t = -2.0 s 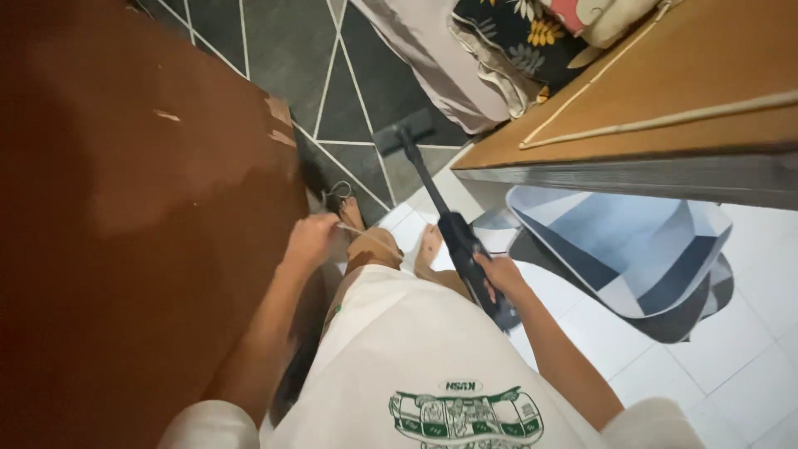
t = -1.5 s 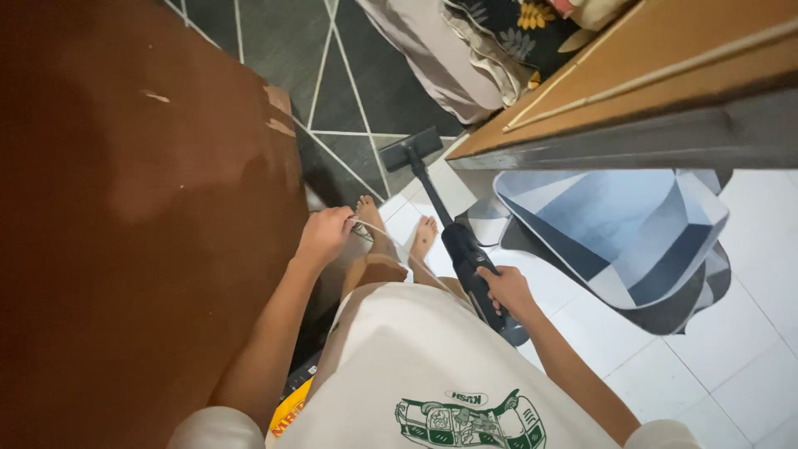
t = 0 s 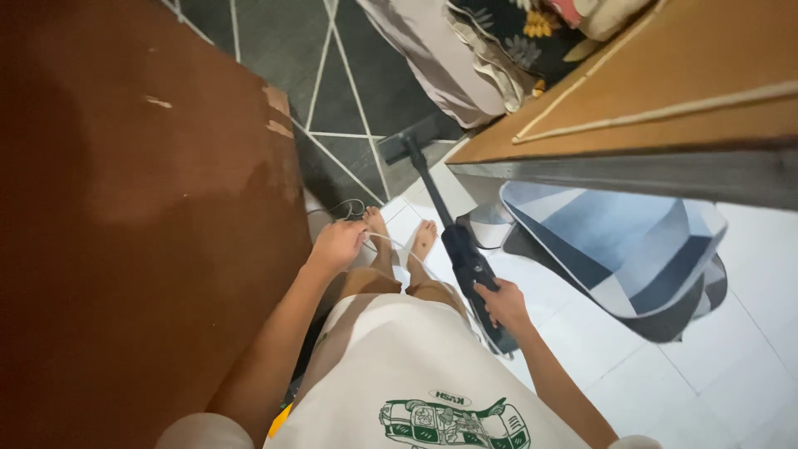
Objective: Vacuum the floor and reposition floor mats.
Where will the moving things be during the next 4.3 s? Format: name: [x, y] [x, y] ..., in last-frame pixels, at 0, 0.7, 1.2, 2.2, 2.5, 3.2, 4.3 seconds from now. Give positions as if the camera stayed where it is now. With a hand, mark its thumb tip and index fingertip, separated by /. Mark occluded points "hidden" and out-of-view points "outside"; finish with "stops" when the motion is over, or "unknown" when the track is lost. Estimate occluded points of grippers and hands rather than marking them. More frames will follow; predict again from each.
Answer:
black stick vacuum cleaner: [454, 237] [387, 154] [423, 227] [408, 260] [398, 261] [365, 272] [373, 289]
gray vacuum power cord: [380, 237] [285, 235] [322, 256] [356, 318] [330, 338] [298, 356] [313, 343]
brown wooden door: [137, 218] [137, 218] [137, 218] [137, 218] [156, 408] [120, 433] [142, 428]
left hand: [365, 235]/[363, 234] [232, 230]/[228, 232] [297, 267]/[296, 271] [345, 343]/[354, 348] [279, 367]/[234, 361] [228, 368]/[184, 367] [257, 361]/[235, 353]
right hand: [476, 287]/[481, 293] [407, 189]/[420, 194] [457, 262]/[467, 264] [443, 279]/[454, 277] [433, 284]/[447, 275] [405, 288]/[415, 278] [410, 307]/[422, 292]

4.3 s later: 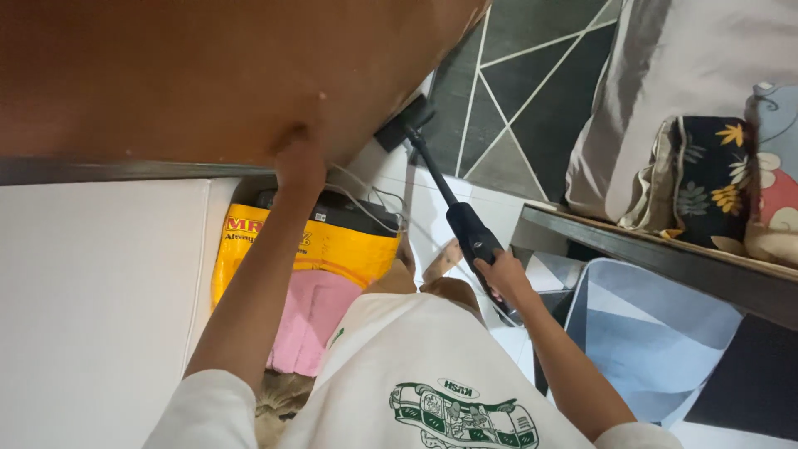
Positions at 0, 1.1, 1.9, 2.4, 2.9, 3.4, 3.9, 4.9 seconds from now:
black stick vacuum cleaner: [461, 218] [433, 244] [428, 251] [456, 251] [431, 250] [422, 252] [481, 250] [501, 297]
gray vacuum power cord: [368, 200] [382, 196] [368, 225] [373, 232] [378, 223] [385, 234] [404, 240] [430, 290]
brown wooden door: [212, 85] [247, 106] [224, 109] [339, 182] stops
left hand: [314, 159]/[312, 132] [333, 182]/[328, 156] [312, 217]/[296, 169] [326, 218]/[329, 203] [330, 220]/[333, 215] [345, 225]/[347, 221] [367, 239]/[369, 234] [412, 303]/[415, 293]
right hand: [478, 260]/[489, 261] [448, 287]/[460, 286] [449, 294]/[459, 298] [475, 299]/[491, 298] [447, 301]/[461, 305] [428, 300]/[446, 301] [504, 295]/[522, 296] [530, 340]/[542, 343]

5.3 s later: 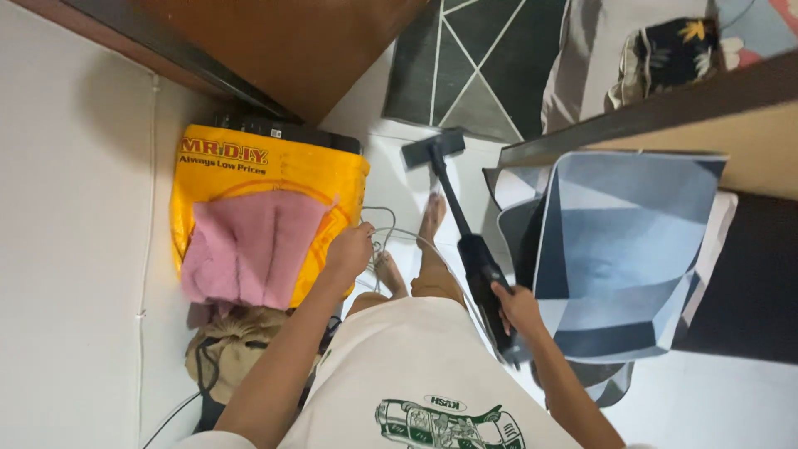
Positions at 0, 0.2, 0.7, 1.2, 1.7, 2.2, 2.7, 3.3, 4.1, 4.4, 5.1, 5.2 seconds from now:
black stick vacuum cleaner: [471, 248] [462, 233] [456, 264] [472, 286] [467, 264] [459, 323] [444, 259] [467, 264] [475, 160] [475, 153] [426, 185] [420, 172]
gray vacuum power cord: [380, 233] [377, 247] [397, 258] [402, 264] [383, 290] [377, 302] [370, 291] [372, 281] [389, 228] [400, 224] [371, 242] [369, 250]
left hand: [365, 237]/[371, 231] [366, 249]/[366, 247] [392, 271]/[389, 269] [397, 269]/[388, 274] [377, 285]/[366, 287] [375, 300]/[368, 296] [352, 295]/[345, 296] [360, 283]/[350, 286] [382, 236]/[372, 242] [396, 218]/[389, 227] [357, 239]/[348, 244] [345, 245]/[338, 250]
right hand: [493, 286]/[501, 307] [487, 261]/[487, 277] [471, 294]/[472, 312] [493, 322]/[492, 338] [477, 291]/[473, 309] [473, 360]/[470, 376] [450, 280]/[449, 300] [487, 291]/[485, 306] [492, 172]/[489, 186] [490, 166]/[487, 187] [434, 209]/[434, 230] [432, 196]/[432, 216]

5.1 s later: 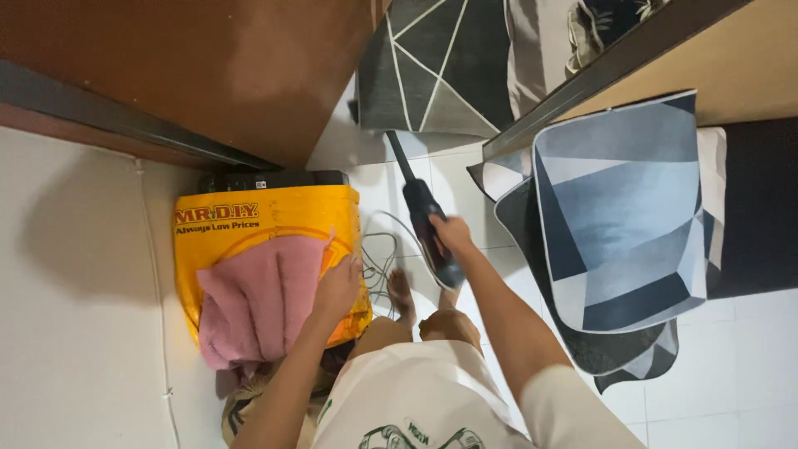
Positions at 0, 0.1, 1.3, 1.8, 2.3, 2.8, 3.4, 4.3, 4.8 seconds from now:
black stick vacuum cleaner: [416, 195] [407, 184] [471, 259] [483, 291] [512, 330] [560, 421] outside outside outside
gray vacuum power cord: [375, 262] [375, 270] [393, 273] [409, 300] [447, 419] outside outside outside outside
left hand: [360, 262]/[354, 270] [350, 271]/[345, 278] [384, 272]/[376, 280] [408, 314]/[401, 315] outside outside outside outside outside
right hand: [430, 216]/[436, 236] [425, 204]/[430, 224] [492, 291]/[490, 309] [489, 317]/[488, 337] [520, 341]/[526, 354] [593, 444]/[607, 447] outside outside outside

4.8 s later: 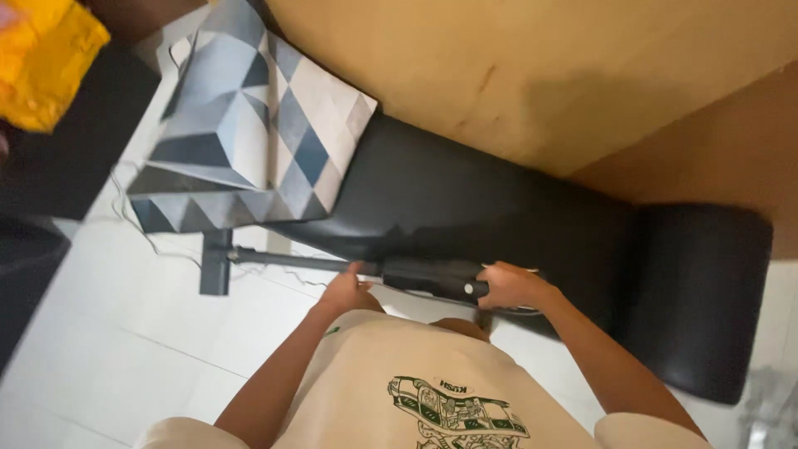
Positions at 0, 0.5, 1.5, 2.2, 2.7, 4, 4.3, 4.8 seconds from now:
black stick vacuum cleaner: [397, 273] [525, 263] [504, 210] [502, 199] stops
gray vacuum power cord: [299, 282] [424, 282] [495, 265] [102, 206] stops
blue-gray geometric floor mat: [218, 106] [218, 106] [218, 106] [218, 106] [218, 106] outside outside outside
left hand: [369, 288]/[361, 265] [468, 279]/[461, 284] [470, 251]/[470, 236] [331, 332]/[328, 324] [184, 309]/[189, 304] outside outside outside
right hand: [485, 303]/[483, 282] [630, 283]/[627, 275] [553, 246]/[562, 224] [429, 263]/[433, 246] [252, 190]/[264, 190] outside outside outside

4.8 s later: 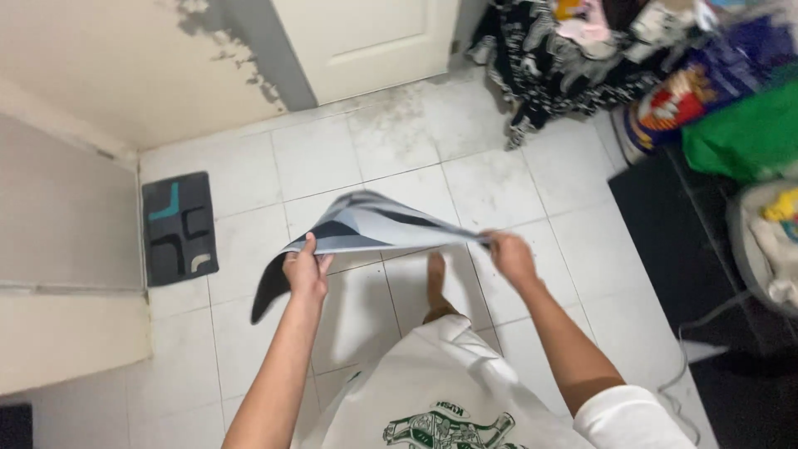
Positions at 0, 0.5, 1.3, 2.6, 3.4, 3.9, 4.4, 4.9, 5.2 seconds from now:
blue-gray geometric floor mat: [368, 228] [365, 171] [391, 176] [391, 176] [391, 176] hidden hidden hidden hidden
left hand: [311, 236]/[311, 237] [285, 150]/[292, 158] [315, 207]/[313, 222] [260, 120]/[261, 126] [429, 173]/[433, 170] [568, 333]/[570, 333] outside outside outside
right hand: [493, 244]/[480, 236] [456, 111]/[444, 109] [424, 187]/[431, 180] [353, 117]/[358, 124] [465, 229]/[473, 234] [521, 432]/[518, 433] outside outside outside

